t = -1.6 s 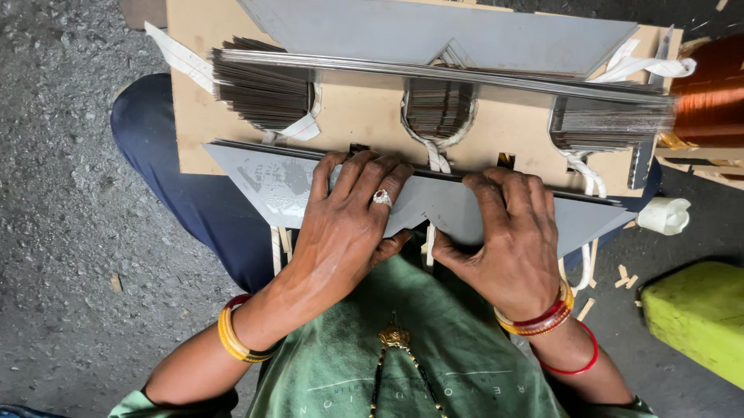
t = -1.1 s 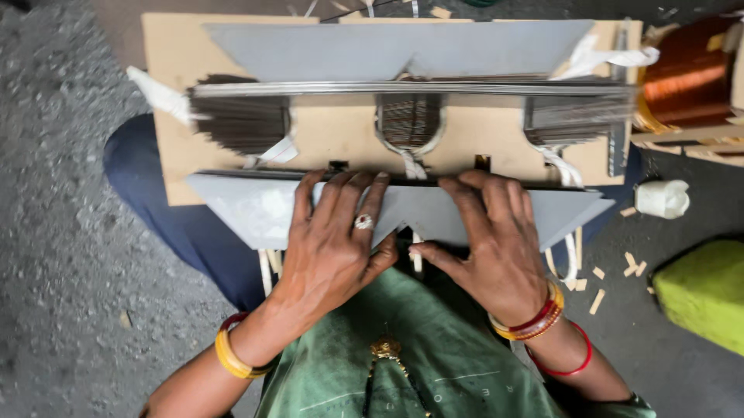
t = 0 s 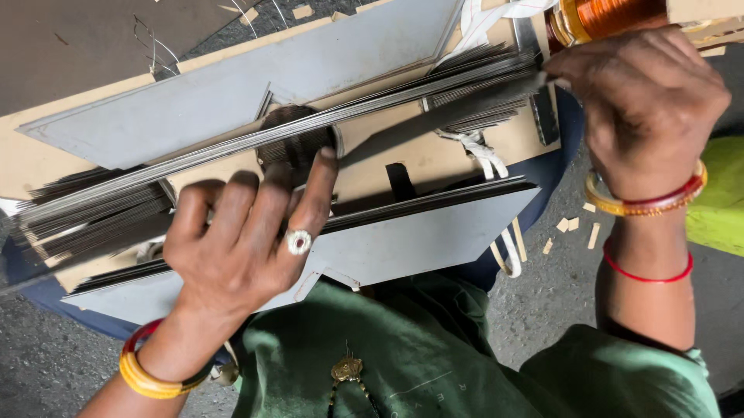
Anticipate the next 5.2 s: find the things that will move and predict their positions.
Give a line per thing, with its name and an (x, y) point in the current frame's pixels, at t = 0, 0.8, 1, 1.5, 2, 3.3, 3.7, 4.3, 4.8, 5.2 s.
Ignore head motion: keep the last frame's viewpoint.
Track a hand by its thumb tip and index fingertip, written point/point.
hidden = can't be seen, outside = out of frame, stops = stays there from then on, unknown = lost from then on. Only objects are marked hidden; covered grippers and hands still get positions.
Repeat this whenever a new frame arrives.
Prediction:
grey notched steel lamination sheet: (316, 167) (319, 145) (344, 140) (292, 128) (284, 126) (296, 138) (279, 126) (274, 128) (273, 129) (267, 131)
left hand: (298, 176)/(320, 151) (311, 157)/(332, 127) (317, 160)/(339, 123) (258, 160)/(255, 137) (239, 159)/(235, 148) (238, 163)/(235, 145) (174, 173)/(162, 166) (159, 180)/(145, 189) (143, 199)/(140, 187) (138, 198)/(136, 190)
right hand: (588, 68)/(562, 75) (592, 64)/(571, 60) (596, 67)/(576, 61) (577, 72)/(553, 53) (568, 68)/(548, 61) (575, 79)/(554, 73) (564, 75)/(548, 72) (537, 81)/(518, 77) (533, 81)/(511, 79) (513, 77)/(501, 82)

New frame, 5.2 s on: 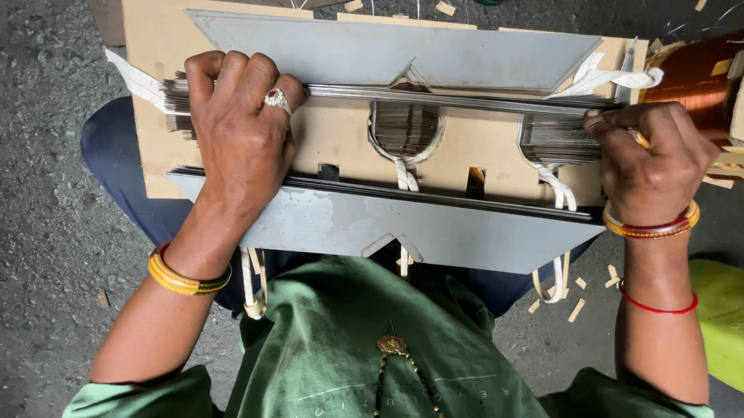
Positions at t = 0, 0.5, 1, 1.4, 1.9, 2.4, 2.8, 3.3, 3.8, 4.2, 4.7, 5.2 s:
grey notched steel lamination sheet: (395, 217) (395, 217) (395, 217) (395, 217) (397, 218) (408, 207) (375, 131) (370, 90) (382, 111) (380, 96) (387, 116) (389, 111)
left hand: (281, 109)/(289, 101) (298, 102)/(300, 96) (390, 261)/(379, 183) (380, 252)/(373, 194) (386, 254)/(375, 188) (356, 230)/(373, 209) (128, 101)/(118, 90) (110, 82)/(105, 66) (115, 94)/(115, 72) (104, 85)/(102, 69) (175, 108)/(154, 101) (181, 110)/(164, 101)
right hand: (608, 129)/(598, 129) (605, 132)/(588, 125) (419, 257)/(437, 196) (413, 253)/(431, 200) (413, 244)/(428, 199) (451, 238)/(477, 215) (464, 161)/(459, 144) (441, 127)/(443, 114) (447, 128)/(443, 112) (438, 120)/(437, 102) (458, 150)/(458, 127) (438, 135)/(440, 113)

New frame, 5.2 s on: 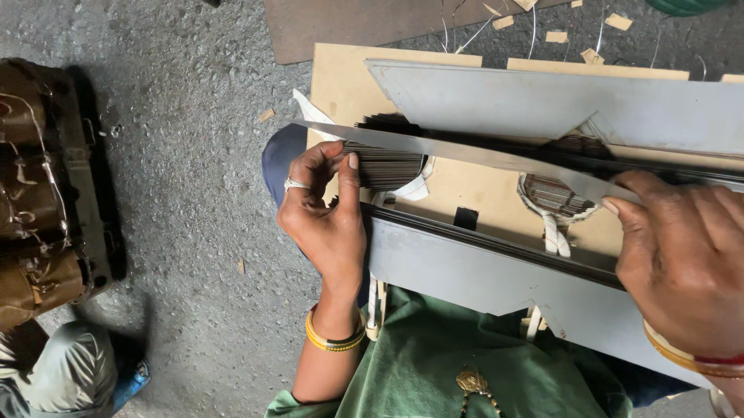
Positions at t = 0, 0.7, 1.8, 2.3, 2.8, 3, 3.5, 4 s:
grey notched steel lamination sheet: (558, 174) (559, 168) (570, 167) (575, 170) (578, 172) (580, 173) hidden hidden
left hand: (349, 158)/(337, 149) (338, 157)/(327, 153) (376, 151)/(359, 154) (388, 155)/(383, 157) (401, 161)/(400, 156) (401, 170)/(405, 159) (504, 314)/(515, 250) (505, 330)/(518, 265)
right hand: (620, 208)/(629, 185) (608, 203)/(616, 176) (680, 183)/(677, 185) (705, 193)/(684, 186) (718, 198)/(703, 202) (705, 199)/(697, 200) (563, 330)/(603, 274) (551, 333)/(584, 279)

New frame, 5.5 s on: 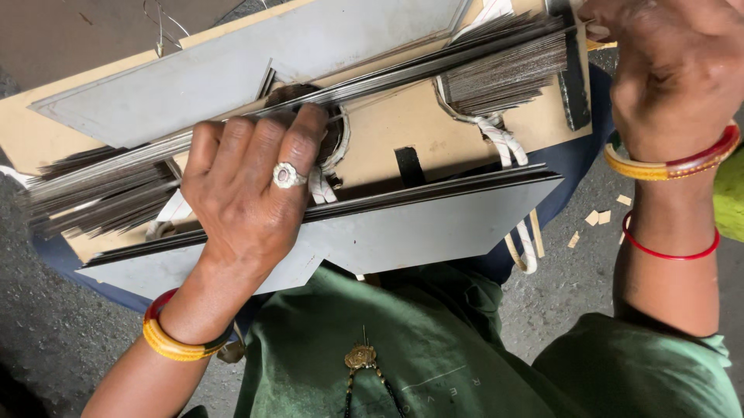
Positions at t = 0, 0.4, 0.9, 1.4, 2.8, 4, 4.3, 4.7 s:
grey notched steel lamination sheet: (325, 102) (293, 105) (303, 101) (295, 99) (286, 99) hidden hidden hidden
grey notched steel lamination sheet: (325, 238) (325, 238) (325, 238) (325, 238) (325, 238) (321, 238) (320, 247) (294, 221)
left hand: (305, 128)/(313, 103) (249, 126)/(245, 112) (252, 140)/(246, 121) (228, 132)/(222, 118) (148, 174)/(139, 169) (316, 283)/(277, 223) (311, 285)/(273, 240) (108, 269)/(81, 264)
right hand: (631, 20)/(606, 22) (613, 34)/(591, 36) (616, 42)/(600, 42) (593, 55)/(574, 48) (548, 62)/(518, 50) (350, 263)/(348, 208) (342, 262)/(354, 219) (404, 200)/(411, 187)

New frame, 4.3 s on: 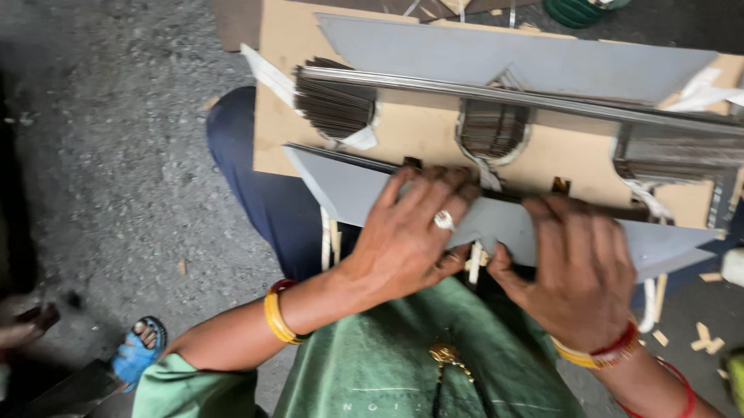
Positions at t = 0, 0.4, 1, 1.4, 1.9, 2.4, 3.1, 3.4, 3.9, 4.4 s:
grey notched steel lamination sheet: (482, 218) (469, 190) (484, 93) (491, 92) (496, 93) (496, 96) (496, 98) (496, 99) (500, 100) hidden
left hand: (459, 245)/(471, 190) (326, 155)/(330, 138) (267, 66)/(264, 55) (264, 80)/(260, 81) (325, 83)/(323, 66) (335, 86)/(334, 79) (340, 99)/(354, 86) (357, 104)/(366, 90) (375, 107)/(380, 89) (445, 250)/(447, 185)
right hand: (501, 237)/(537, 205) (551, 217)/(566, 209) (538, 137)/(542, 128) (547, 110)/(568, 98) (547, 111)/(573, 110) (561, 119)/(572, 118) (610, 133)/(584, 120) (610, 127)/(588, 125) (585, 132)/(579, 124) (486, 256)/(509, 200)

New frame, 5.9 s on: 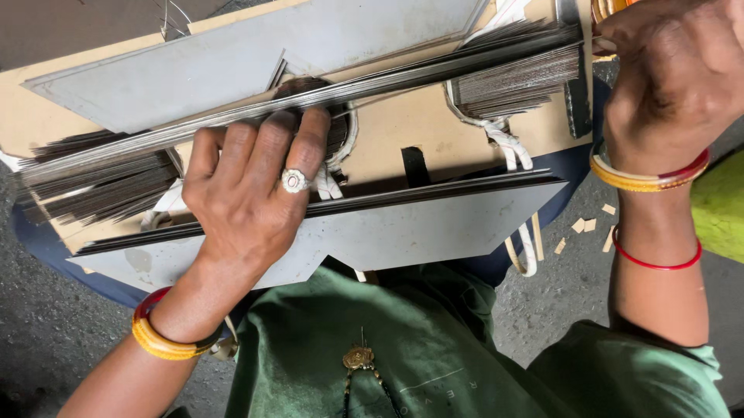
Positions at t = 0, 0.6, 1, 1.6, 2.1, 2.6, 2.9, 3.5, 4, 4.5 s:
grey notched steel lamination sheet: (328, 116) (332, 122) (333, 109) (307, 99) (299, 100) (293, 96) (293, 95) (291, 96) hidden hidden
left hand: (298, 127)/(311, 94) (298, 141)/(310, 112) (298, 134)/(309, 112) (249, 135)/(243, 119) (214, 134)/(200, 120) (154, 156)/(146, 158) (150, 163)/(146, 156) (147, 159)/(141, 153) (185, 183)/(161, 150) (315, 277)/(281, 224)
right hand: (629, 44)/(611, 35) (650, 44)/(627, 33) (670, 51)/(644, 41) (626, 47)/(600, 55) (580, 82)/(563, 71) (556, 72)/(523, 60) (548, 71)/(517, 65) (533, 69)/(510, 65) (474, 135)/(478, 109) (360, 263)/(353, 208)

